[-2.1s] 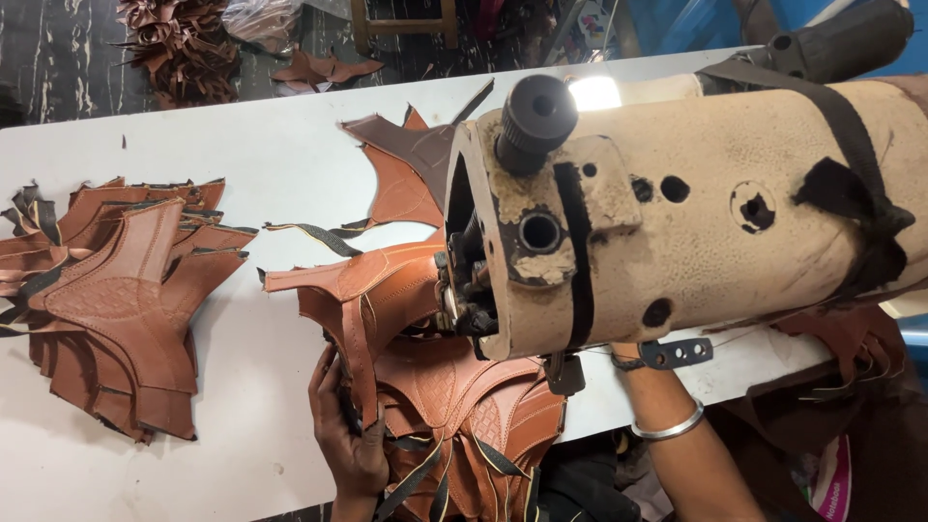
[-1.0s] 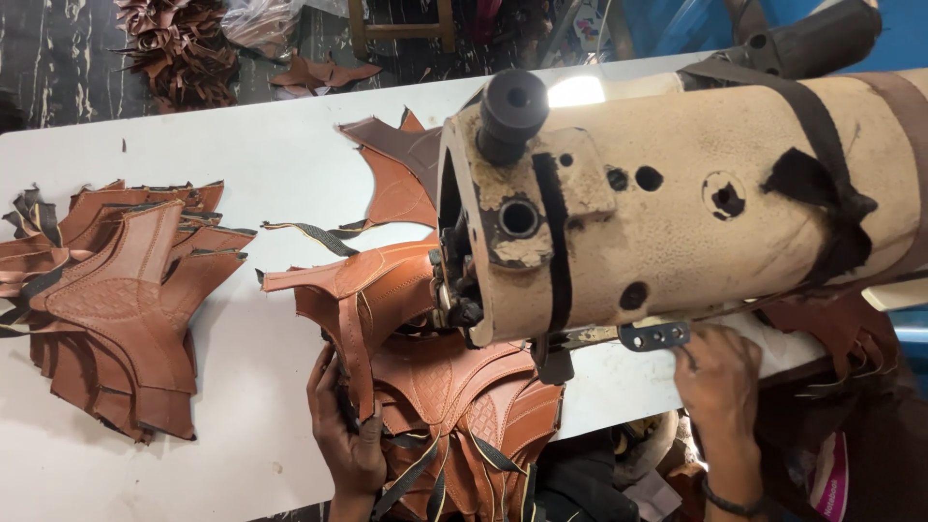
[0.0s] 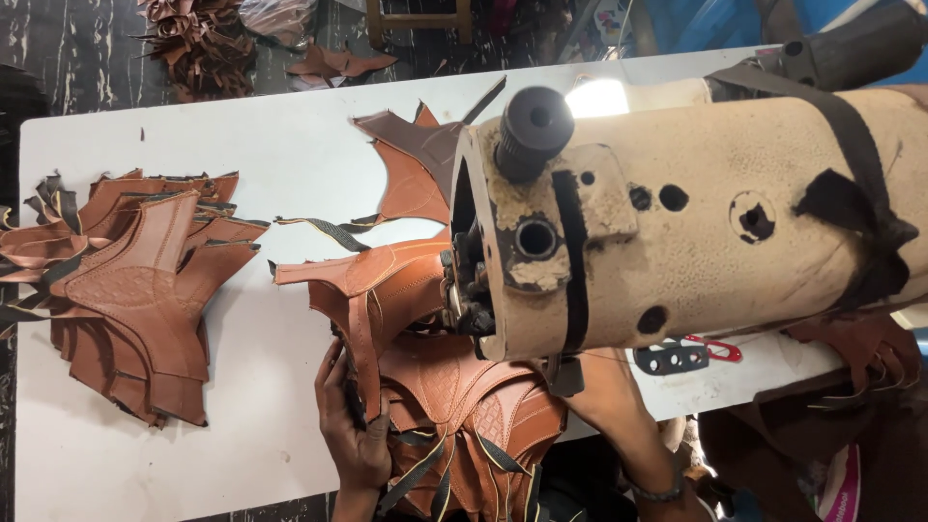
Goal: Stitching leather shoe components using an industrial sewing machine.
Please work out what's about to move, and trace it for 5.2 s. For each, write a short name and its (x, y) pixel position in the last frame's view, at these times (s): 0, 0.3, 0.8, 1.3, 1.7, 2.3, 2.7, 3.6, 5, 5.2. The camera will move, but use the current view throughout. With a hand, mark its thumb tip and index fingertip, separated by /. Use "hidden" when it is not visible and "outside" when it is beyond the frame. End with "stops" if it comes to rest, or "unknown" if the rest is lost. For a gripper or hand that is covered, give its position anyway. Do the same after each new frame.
stack of tan leather pieces: (467, 406) (458, 407) (455, 412) (432, 441) (429, 474) (429, 474) (429, 474) (469, 432) (428, 481) (428, 481)
tan leather shoe upper: (439, 380) (442, 378) (432, 380) (426, 386) (435, 379) (421, 379) (411, 375) (316, 334) stops
tan leather shoe upper: hidden hidden hidden hidden hidden hidden hidden (481, 381) (415, 389) (416, 385)
left hand: (381, 395)/(346, 348) (384, 398)/(344, 351) (367, 402)/(338, 350) (289, 468)/(250, 440) (438, 352)/(436, 351) (429, 337)/(435, 335) (428, 327)/(438, 317) (443, 350)/(436, 340) (425, 346)/(429, 343) (429, 342)/(430, 353)
right hand: (529, 357)/(539, 325) (514, 362)/(527, 341) (521, 352)/(521, 341) (518, 385)/(542, 356) (479, 359)/(480, 356) (475, 377)/(484, 342) (473, 367)/(480, 337) (549, 373)/(526, 347) (443, 432)/(441, 399) (443, 427)/(447, 396)

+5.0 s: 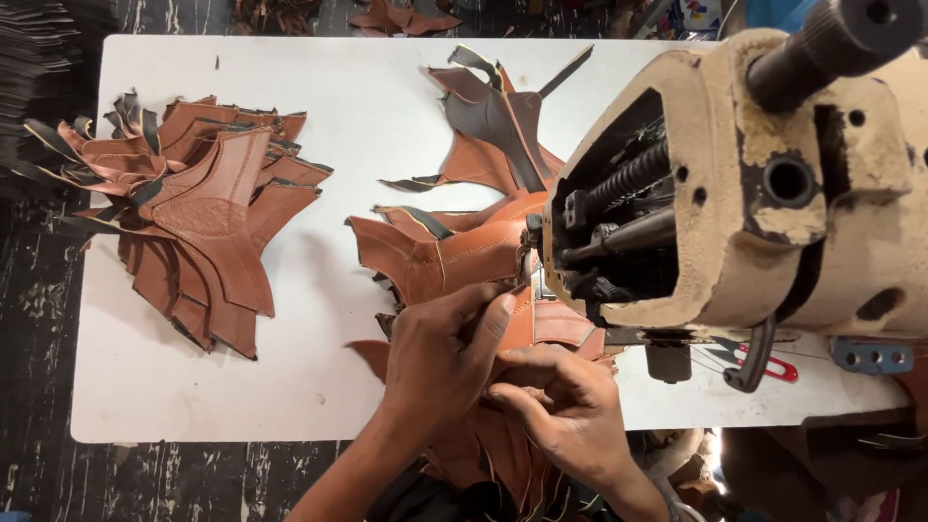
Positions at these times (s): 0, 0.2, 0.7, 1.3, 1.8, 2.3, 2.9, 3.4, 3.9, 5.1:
stack of tan leather pieces: (496, 442) (496, 442) (496, 442) (496, 442) (515, 407) (506, 431) (506, 431) (506, 431) (506, 397) (488, 438)
tan leather shoe upper: (510, 336) (512, 332) (514, 317) (494, 285) (441, 270) (441, 270) (441, 270) (441, 270) hidden hidden
tan leather shoe upper: hidden hidden hidden hidden (544, 359) (538, 349) (521, 324) (513, 296) (458, 200) (429, 224)
left hand: (504, 299)/(503, 297) (508, 295)/(502, 308) (507, 281)/(509, 283) (508, 223)/(498, 251) (513, 315)/(523, 296) (540, 330)/(533, 337) (512, 285)/(495, 312) (510, 259)/(502, 271) (510, 227)/(510, 214) (507, 298)/(505, 308)
right hand: (499, 393)/(501, 358) (499, 387)/(508, 357) (482, 400)/(492, 375) (486, 342)/(498, 342) (591, 355)/(579, 331) (546, 378)/(547, 375) (506, 367)/(502, 369) (502, 348)/(498, 343) (566, 326)/(569, 309) (508, 379)/(513, 380)

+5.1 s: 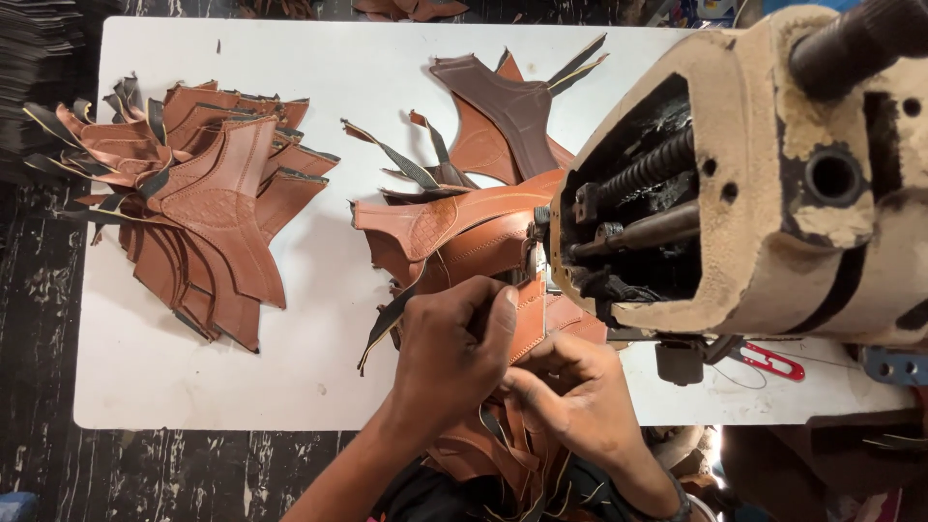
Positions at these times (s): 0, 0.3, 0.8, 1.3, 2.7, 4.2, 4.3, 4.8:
stack of tan leather pieces: (503, 438) (503, 438) (503, 438) (503, 438) (503, 438) (503, 438) (503, 438) (542, 386)
tan leather shoe upper: (522, 331) (519, 319) (517, 302) (484, 230) (462, 240) hidden hidden hidden
tan leather shoe upper: hidden hidden hidden hidden (529, 364) (491, 278) (492, 274) (459, 213)
left hand: (510, 290)/(507, 301) (505, 284)/(504, 292) (504, 278)/(510, 275) (510, 234)/(508, 239) (516, 320)/(513, 321) (512, 232)/(501, 254) (511, 223)/(495, 247) (525, 320)/(517, 312)
right hand: (509, 372)/(514, 374) (486, 389)/(489, 377) (481, 377)/(487, 366) (487, 348)/(484, 339) (564, 324)/(577, 328) (494, 320)/(485, 334) (495, 313)/(484, 323) (616, 344)/(613, 332)

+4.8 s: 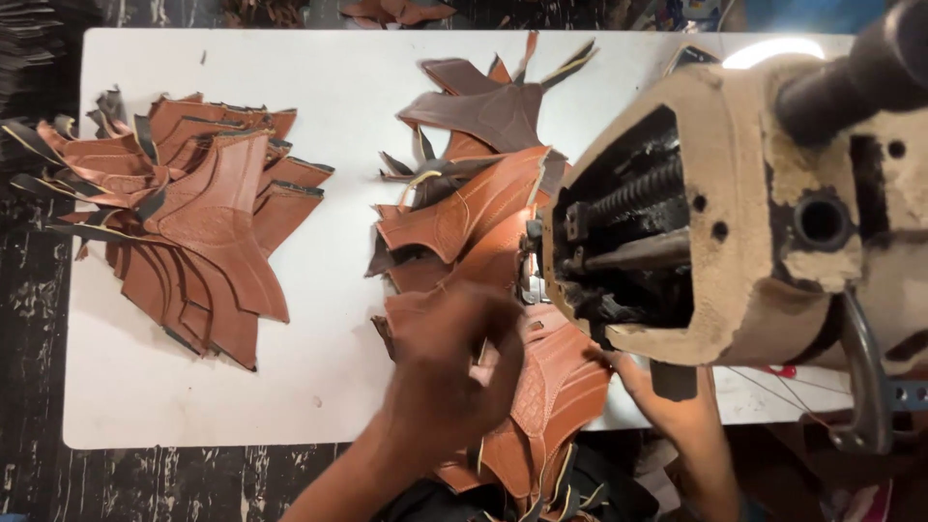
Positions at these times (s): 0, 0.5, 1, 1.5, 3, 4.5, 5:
stack of tan leather pieces: (536, 399) (542, 432) (497, 477) (497, 477) (523, 420) (525, 396) (525, 396)
tan leather shoe upper: (539, 362) (547, 356) (538, 381) (509, 349) (442, 267) stops
tan leather shoe upper: hidden hidden hidden hidden (538, 328) (511, 330) (514, 318)
left hand: (518, 334)/(510, 326) (546, 362)/(532, 341) (538, 360)/(539, 340) (499, 304)/(497, 313) (525, 353)/(503, 349) (505, 299)/(483, 327) (497, 298)/(477, 313)
right hand: (611, 351)/(608, 338) (574, 363)/(559, 348) (543, 392)/(544, 379) (482, 401)/(503, 422) (571, 333)/(616, 375) (523, 344)/(517, 340) (502, 351)/(498, 355)

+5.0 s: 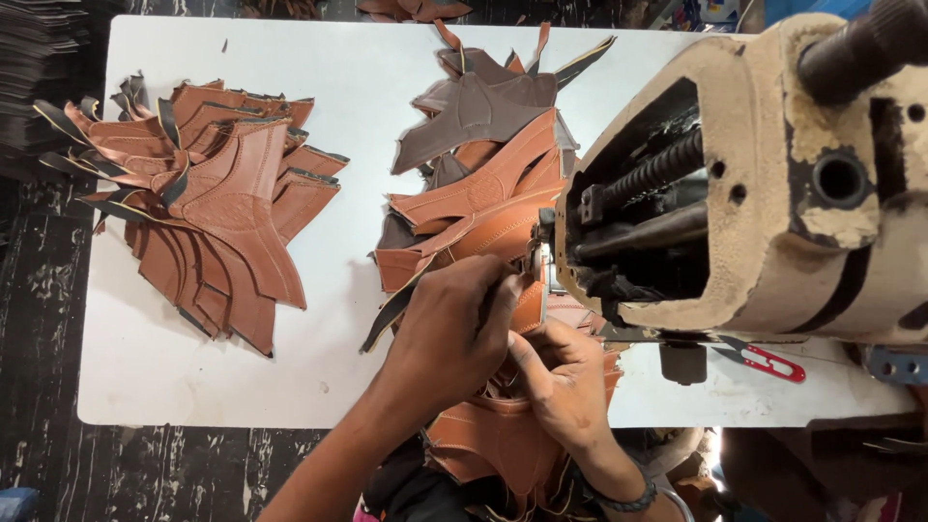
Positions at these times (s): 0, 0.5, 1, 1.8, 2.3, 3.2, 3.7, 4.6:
tan leather shoe upper: (525, 304) (503, 255) (485, 211) (490, 216) (497, 210) (493, 204) (505, 205) (496, 206)
left hand: (511, 282)/(490, 297) (515, 218)/(503, 240) (514, 288)/(505, 238) (515, 312)/(450, 221) (516, 304)/(461, 211) (519, 303)/(467, 211) (535, 321)/(473, 215) (521, 345)/(513, 315)
right hand: (511, 339)/(507, 343) (511, 307)/(507, 298) (611, 298)/(599, 271) (625, 320)/(621, 295) (638, 324)/(638, 300) (640, 314)/(645, 288) (640, 314)/(648, 286) (642, 309)/(656, 280)

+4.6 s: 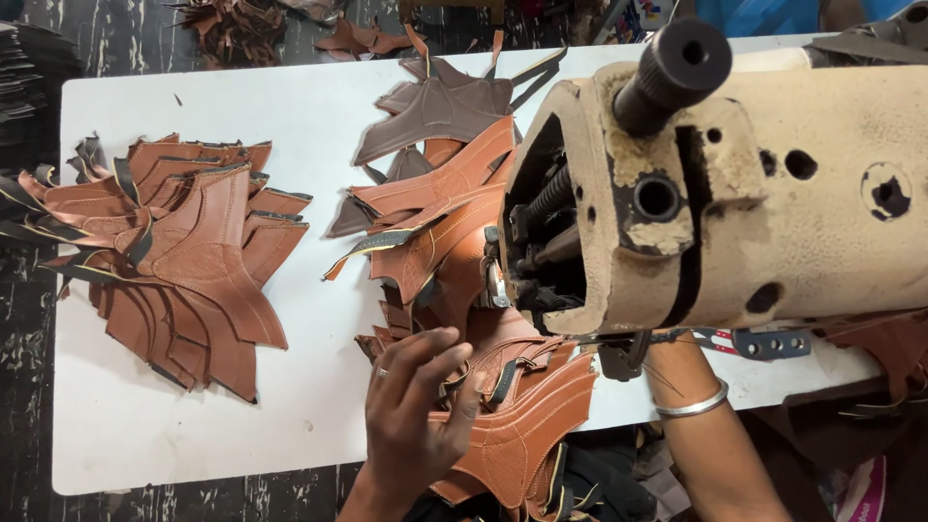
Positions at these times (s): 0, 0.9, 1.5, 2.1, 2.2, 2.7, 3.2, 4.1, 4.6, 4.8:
stack of tan leather pieces: (508, 406) (508, 406) (508, 406) (511, 429) (509, 428) stops
tan leather shoe upper: (435, 249) (435, 249) (435, 249) (442, 250) (441, 247) (435, 259) (437, 267) (436, 272) (437, 280) (437, 280)
left hand: (476, 376)/(462, 350) (492, 385)/(483, 367) (517, 398)/(511, 377) (478, 347)/(460, 335) (460, 326)/(447, 307) (497, 359)/(463, 312) (503, 368)/(464, 328) (513, 384)/(497, 333) (505, 369)/(470, 360) (471, 456)/(451, 397)
right hand: (612, 316)/(621, 286) (621, 264)/(637, 230) (623, 270)/(641, 234) (560, 393)/(569, 360) (554, 389)/(572, 351) (549, 449)/(557, 352) (555, 447)/(563, 371) (546, 457)/(561, 376) (553, 451)/(591, 356) (606, 444)/(620, 406)

